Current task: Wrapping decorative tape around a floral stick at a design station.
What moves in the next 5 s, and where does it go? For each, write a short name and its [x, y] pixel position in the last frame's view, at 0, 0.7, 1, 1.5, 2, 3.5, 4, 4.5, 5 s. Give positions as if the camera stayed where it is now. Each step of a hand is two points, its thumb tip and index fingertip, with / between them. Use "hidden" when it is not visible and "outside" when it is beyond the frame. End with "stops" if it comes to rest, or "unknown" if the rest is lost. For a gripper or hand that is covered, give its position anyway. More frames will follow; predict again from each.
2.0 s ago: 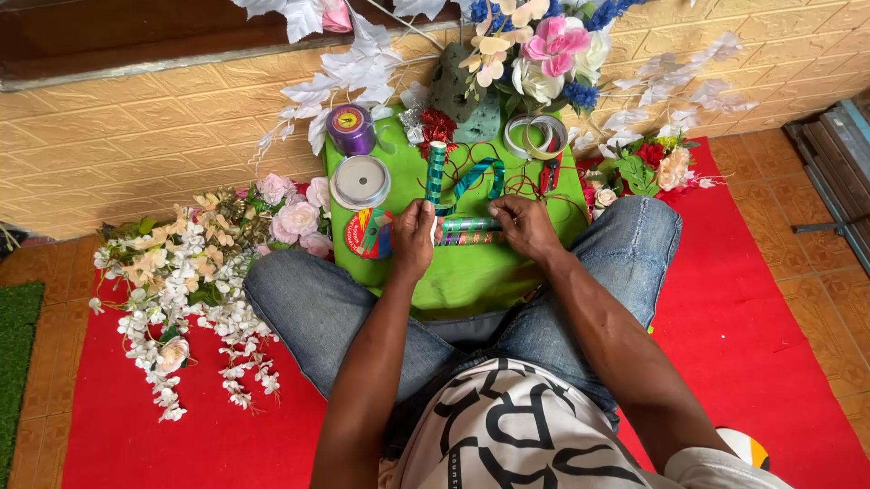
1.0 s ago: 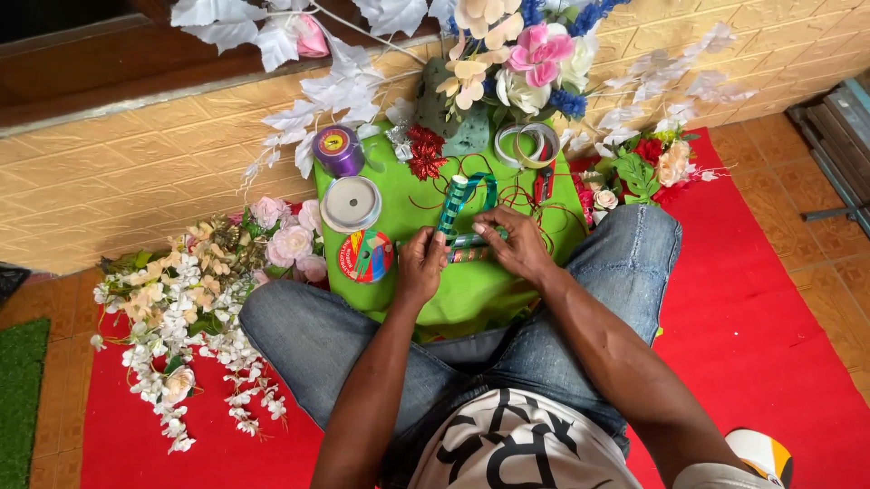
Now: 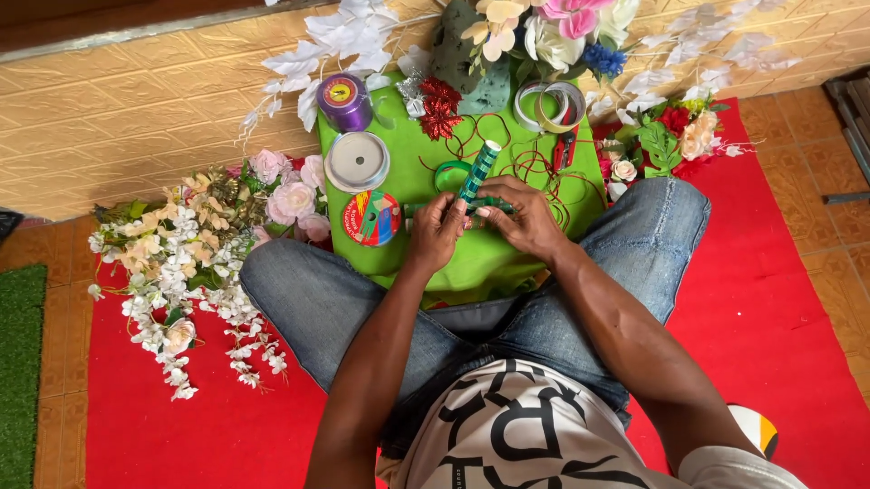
white stick wrapped in green tape: [470, 187] [379, 155] [361, 166] [418, 166] [472, 187] [471, 200] stops
shiny green decorative tape strip: [449, 174] [465, 174] [458, 168] [495, 149] [507, 162] stops
left hand: [461, 202]/[468, 212] [378, 176]/[395, 179] [357, 170]/[378, 172] [412, 180]/[426, 191] [464, 201]/[471, 212] [456, 196]/[467, 215] [466, 199]/[473, 204] [458, 199]/[469, 208] [463, 201]/[471, 211]
right hand: [479, 208]/[476, 197] [507, 186]/[512, 190] [522, 187]/[527, 190] [498, 190]/[505, 171] [481, 205]/[480, 205] [478, 209]/[481, 209] stops

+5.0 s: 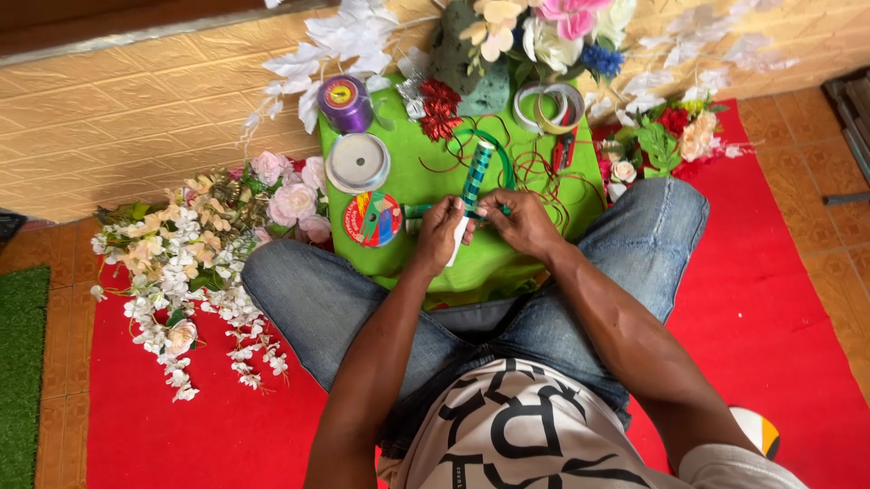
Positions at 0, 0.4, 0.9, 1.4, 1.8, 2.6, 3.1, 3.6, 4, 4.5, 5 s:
white stick wrapped in green tape: [469, 202] [471, 190] [446, 182] [428, 182] [431, 181] stops
left hand: [461, 200]/[470, 211] [461, 201]/[469, 209] [440, 191]/[450, 201] [422, 187]/[435, 197] [425, 188]/[438, 196] stops
right hand: [477, 207]/[478, 211] [480, 205]/[480, 206] [491, 191]/[488, 192] [494, 187]/[494, 188] [494, 189]/[494, 188] [503, 183]/[501, 182] [515, 184]/[510, 180] [510, 186]/[504, 182] stops

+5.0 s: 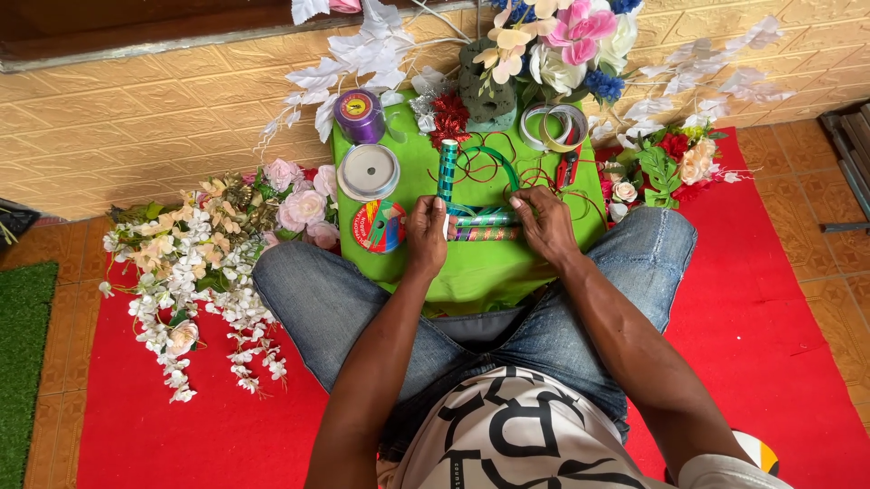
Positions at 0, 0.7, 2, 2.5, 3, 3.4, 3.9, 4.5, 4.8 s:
white stick wrapped in green tape: [446, 192] [458, 193] [464, 205] [463, 206] [463, 208] [465, 208] [472, 203] [466, 203] [461, 200]
left hand: [438, 200]/[447, 208] [451, 205]/[456, 210] [453, 203]/[462, 215] [456, 204]/[464, 212] [452, 203]/[464, 219] [458, 208]/[464, 214] [466, 211]/[475, 209] [467, 210]/[472, 214] [461, 208]/[468, 215]
right hand: [514, 199]/[510, 197] [475, 206]/[473, 205] [479, 207]/[474, 213] [474, 210]/[473, 212] [473, 211]/[470, 211] [474, 211]/[471, 208] [478, 207]/[478, 204] [471, 209]/[472, 209] [475, 210]/[479, 207]

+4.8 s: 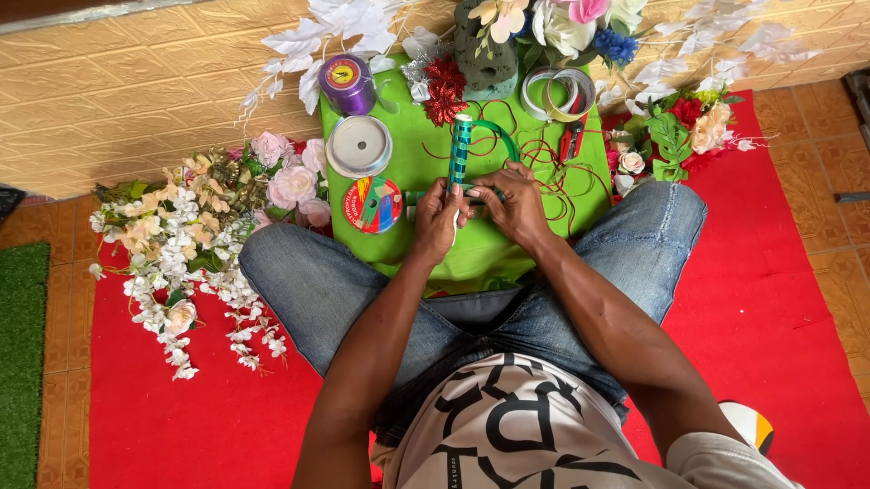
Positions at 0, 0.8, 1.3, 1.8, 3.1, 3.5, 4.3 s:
white stick wrapped in green tape: [457, 178] [416, 165] [411, 164] [413, 163] stops
shiny green decorative tape strip: [513, 151] [489, 166] [486, 165] [488, 167] stops
left hand: [457, 187]/[464, 194] [415, 169]/[428, 181] [410, 168]/[424, 179] [411, 168]/[423, 177] [415, 169]/[428, 179] stops
right hand: [471, 189]/[476, 186] [544, 155]/[542, 149] [533, 160]/[527, 160] stops

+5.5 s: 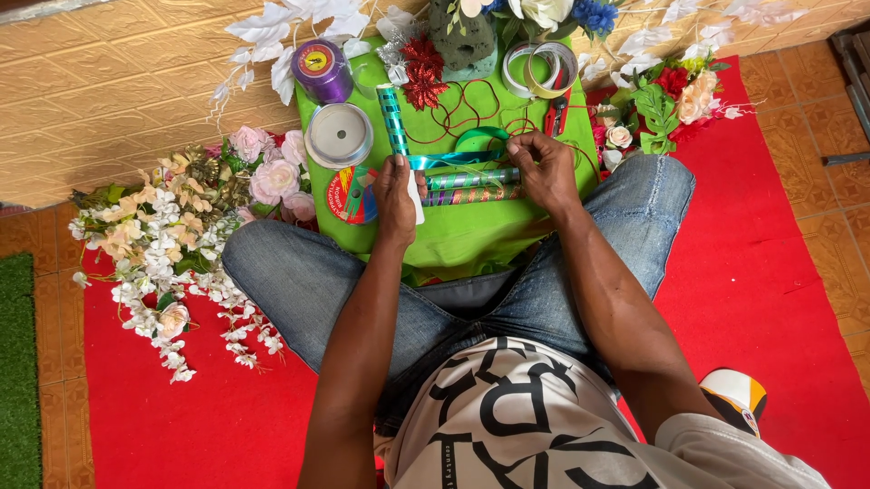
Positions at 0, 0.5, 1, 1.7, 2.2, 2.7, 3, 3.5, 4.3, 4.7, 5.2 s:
white stick wrapped in green tape: [401, 153] [404, 154] [410, 155] [396, 151] [395, 150] [392, 150] [395, 151] [432, 162] [439, 164] stops
shiny green decorative tape strip: [473, 155] [473, 157] [477, 154] [471, 154] [474, 152] [469, 150] [472, 151] [465, 148] [478, 138] stops
left hand: [399, 156]/[413, 170] [401, 157]/[416, 171] [409, 159]/[423, 176] [394, 157]/[409, 169] [396, 156]/[407, 172] [390, 154]/[405, 168] [394, 156]/[407, 170] [430, 168]/[441, 181] [439, 173]/[449, 181] [426, 168]/[440, 184] [440, 173]/[444, 177]
right hand: [513, 144]/[508, 146] [503, 149]/[499, 152] [475, 173]/[477, 169] [467, 196]/[455, 188] [560, 104]/[553, 99] [547, 124]/[538, 121] [532, 124]/[524, 121] [477, 158]/[467, 153] [462, 179]/[462, 178] stops

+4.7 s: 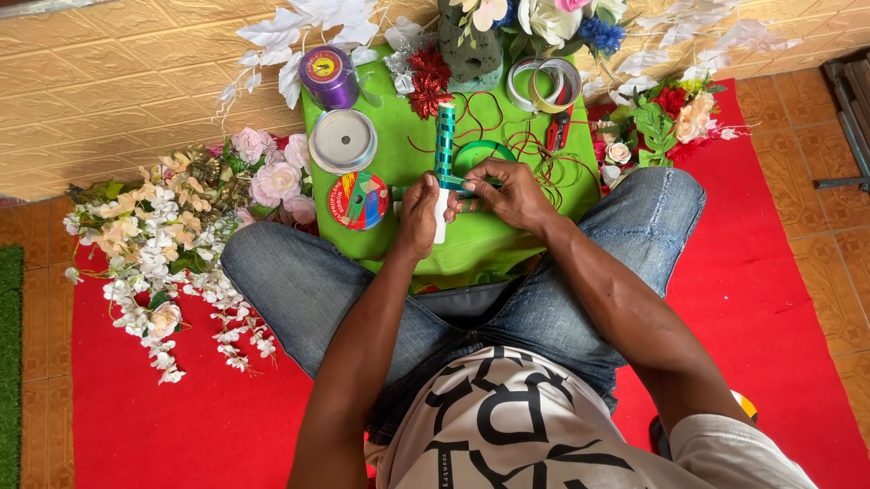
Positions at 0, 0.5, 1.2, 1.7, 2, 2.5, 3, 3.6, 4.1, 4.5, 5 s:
shiny green decorative tape strip: [483, 147] [486, 147] [488, 144] [485, 144] [485, 144] [485, 142] [500, 155] [502, 158] [470, 146] [495, 151] [495, 153]
left hand: [431, 176]/[444, 192] [445, 181]/[448, 185] [436, 178]/[449, 175] [435, 178]/[453, 180] [447, 179]/[454, 181] [445, 180]/[450, 184] [444, 179]/[442, 192] [443, 180]/[446, 184] [445, 179]/[449, 181] [449, 181]/[452, 183] [454, 186]/[458, 189]
right hand: [466, 187]/[466, 186] [463, 182]/[464, 184] [466, 180]/[465, 180] [463, 180]/[461, 180] [460, 182]/[460, 180] [460, 185]/[460, 176] [620, 482]/[453, 431] [534, 443]/[432, 355] [464, 175]/[458, 167] [468, 186]/[462, 188] [469, 188]/[466, 193]

